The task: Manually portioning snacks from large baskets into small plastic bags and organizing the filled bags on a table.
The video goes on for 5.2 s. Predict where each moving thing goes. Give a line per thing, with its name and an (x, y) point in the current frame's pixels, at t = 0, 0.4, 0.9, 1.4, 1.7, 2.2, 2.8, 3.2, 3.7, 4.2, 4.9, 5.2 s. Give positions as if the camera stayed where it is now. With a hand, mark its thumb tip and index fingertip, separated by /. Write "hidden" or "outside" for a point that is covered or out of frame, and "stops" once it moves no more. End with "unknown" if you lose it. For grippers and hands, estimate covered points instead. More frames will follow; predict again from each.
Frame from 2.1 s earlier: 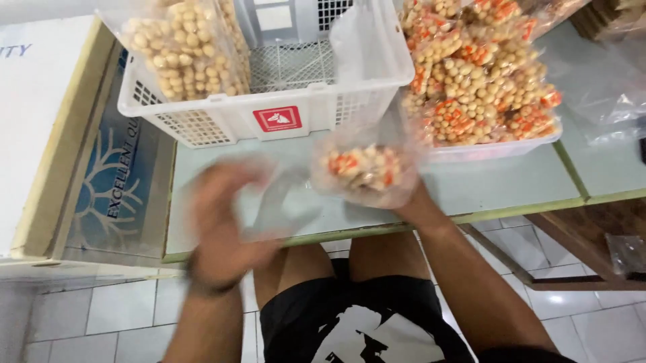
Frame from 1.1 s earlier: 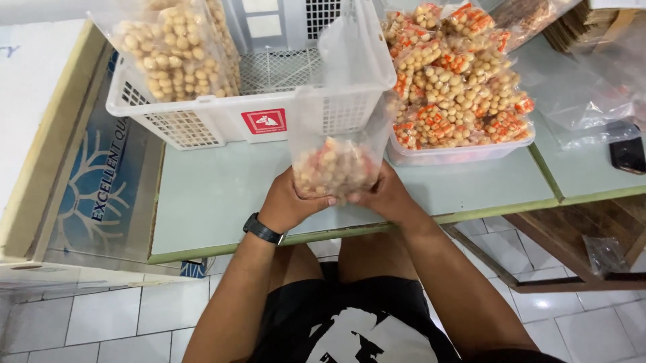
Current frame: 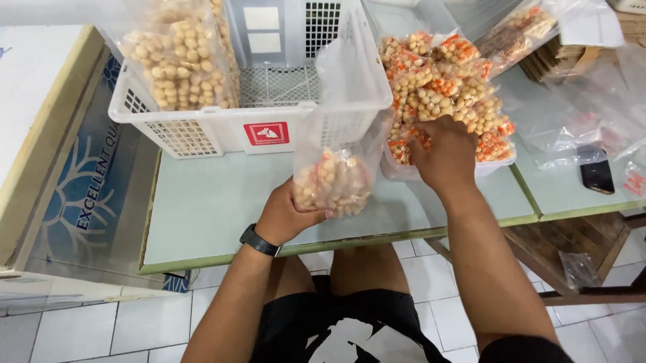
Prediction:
clear plastic bag of snack packets: (336, 171) (336, 173) (338, 174) (338, 173) (337, 179) (313, 189) (349, 177) (399, 182) (401, 206) (377, 198) (364, 202) (359, 196)
small orange-printed snack packet: (409, 144) (407, 139) (427, 111) (360, 151) (357, 200) (305, 225) hidden hidden hidden hidden hidden hidden
left hand: (332, 215)/(320, 176) (333, 216)/(323, 176) (334, 217)/(327, 178) (328, 207)/(315, 174) (315, 194)/(299, 171) (298, 194)/(274, 172) (342, 202)/(312, 179) (339, 231)/(350, 211) (333, 217)/(375, 205) (326, 216)/(345, 179) (316, 218)/(343, 180) (311, 215)/(336, 182)
right hand: (415, 140)/(417, 129) (405, 144)/(411, 132) (460, 104)/(453, 108) (387, 150)/(394, 154) (396, 199)/(410, 203) (336, 228)/(348, 234) (387, 184)/(362, 188) (436, 117)/(415, 121) (496, 311)/(474, 296) (450, 255)/(460, 264) (441, 211)/(431, 217) (432, 225)/(452, 228)

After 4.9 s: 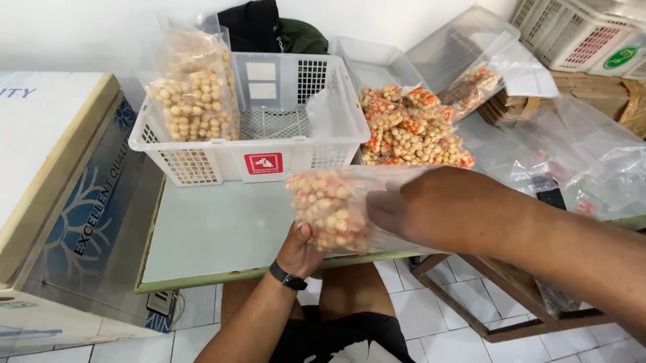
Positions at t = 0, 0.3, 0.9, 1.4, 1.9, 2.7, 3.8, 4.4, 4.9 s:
clear plastic bag of snack packets: (348, 210) (343, 204) (343, 208) (340, 204) (338, 198) (326, 192) (294, 194) (297, 197) (305, 200)
small orange-printed snack packet: hidden hidden hidden hidden hidden hidden (411, 147) (446, 142) (344, 199)
left hand: (307, 226)/(330, 196) (302, 226)/(324, 200) (303, 224)/(316, 189) (300, 220)/(310, 186) (298, 218)/(307, 185) (283, 214)/(310, 189) (246, 201)/(273, 181) (256, 204)/(278, 176) (258, 206)/(282, 183)
right hand: (410, 212)/(402, 215) (401, 217)/(416, 218) (403, 249)/(380, 245) (399, 231)/(419, 228) (387, 234)/(423, 221) (387, 226)/(385, 218) (427, 153)/(423, 144) (439, 158)/(455, 132) (344, 204)/(341, 195)

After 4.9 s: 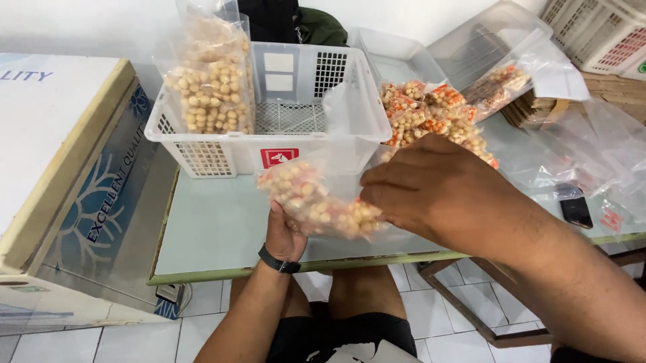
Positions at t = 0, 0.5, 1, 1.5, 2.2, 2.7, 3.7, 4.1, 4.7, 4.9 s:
clear plastic bag of snack packets: (321, 199) (324, 202) (324, 202) (321, 195) (330, 183) (339, 190) stops
small orange-printed snack packet: (371, 205) (354, 214) (352, 214) hidden hidden hidden hidden hidden hidden hidden
left hand: (273, 203)/(298, 179) (279, 205)/(302, 182) (279, 203)/(307, 194) (280, 202)/(303, 191) (300, 208)/(304, 177) (309, 214)/(307, 179) (304, 210)/(306, 178) (304, 211)/(306, 180) (298, 208)/(305, 177) (298, 210)/(304, 178)
right hand: (372, 211)/(368, 200) (380, 194)/(374, 210) (387, 203)/(387, 209) (386, 261)/(342, 199) (410, 195)/(378, 190) (380, 207)/(351, 177) (381, 214)/(351, 225) (383, 199)/(369, 204) (362, 194)/(359, 212) (372, 206)/(348, 208)

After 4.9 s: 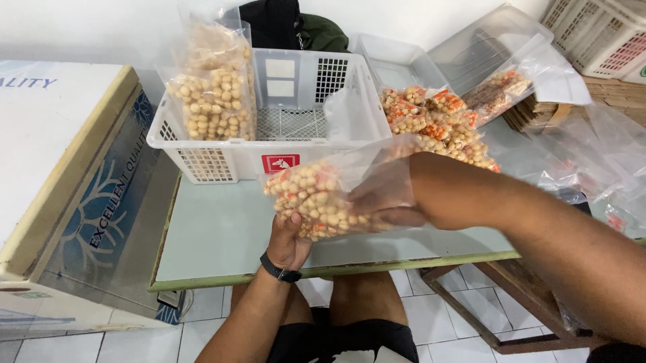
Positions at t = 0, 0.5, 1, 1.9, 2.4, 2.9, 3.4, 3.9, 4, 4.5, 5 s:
small orange-printed snack packet: hidden hidden hidden (422, 169) (388, 168) (353, 188) (355, 181) (359, 197) (362, 198) (361, 201) (358, 189)
right hand: (371, 214)/(348, 216) (447, 138)/(442, 133) (439, 169)/(431, 143) (435, 195)/(428, 129) (411, 179)/(401, 158) (379, 201)/(368, 198) (398, 215)/(372, 166) (381, 215)/(356, 197) (394, 221)/(361, 191) (384, 201)/(368, 194) (386, 200)/(371, 193)

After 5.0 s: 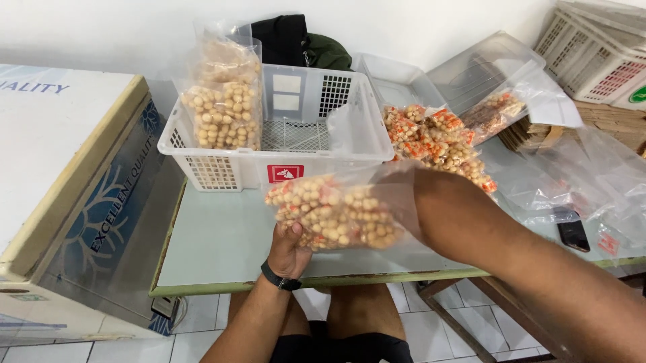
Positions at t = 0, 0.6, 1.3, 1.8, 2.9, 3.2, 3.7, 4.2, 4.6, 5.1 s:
clear plastic bag of snack packets: (341, 212) (348, 196) (344, 202) (353, 208) (354, 211) (353, 212) (345, 210) (352, 208) (355, 210) (362, 215)
left hand: (300, 226)/(308, 195) (323, 224)/(282, 188) (350, 222)/(334, 171) (347, 237)/(349, 183) (350, 228)/(346, 199) (347, 225)/(343, 197) (339, 210)/(339, 185) (342, 237)/(342, 199) (342, 239)/(343, 202) (333, 236)/(343, 202)
right hand: (386, 213)/(372, 206) (384, 162)/(376, 165) (366, 188)/(359, 189) (375, 216)/(370, 197) (355, 214)/(337, 212) (379, 201)/(378, 203) (377, 232)/(382, 235) (359, 204)/(366, 192) (365, 212)/(375, 201) (388, 236)/(353, 218)

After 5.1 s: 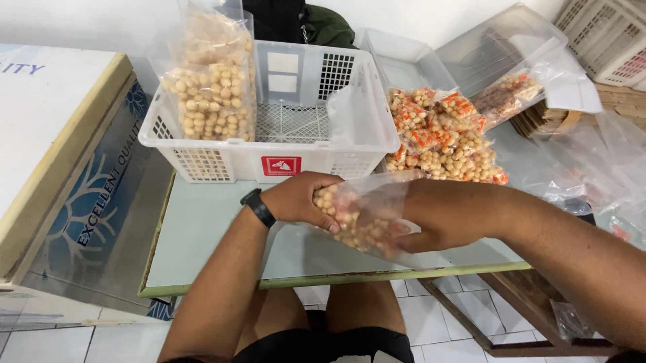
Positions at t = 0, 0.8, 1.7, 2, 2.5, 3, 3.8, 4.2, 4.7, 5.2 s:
clear plastic bag of snack packets: (368, 217) (353, 202) (356, 199) (354, 198) (353, 201) (352, 208) (354, 202) stops
small orange-printed snack packet: hidden hidden (432, 132) (446, 136) (356, 176) (335, 199) (345, 188) (347, 184) (346, 186) (333, 183)
small orange-printed snack packet: hidden hidden hidden hidden hidden hidden hidden (466, 131) (434, 160) (356, 183)
left hand: (336, 236)/(347, 199) (329, 219)/(340, 190) (327, 213)/(334, 184) (325, 212)/(333, 183) (325, 214)/(333, 190) (327, 222)/(335, 199) (329, 220)/(336, 189) (329, 216)/(335, 187) stops
right hand: (397, 244)/(359, 224) (388, 227)/(352, 197) (443, 125)/(434, 123) (473, 140)/(476, 136) (383, 182)/(369, 181) (338, 211)/(359, 225) (433, 179)/(432, 155) (469, 145)/(484, 128) (444, 168)/(444, 154) (376, 186)/(381, 174)

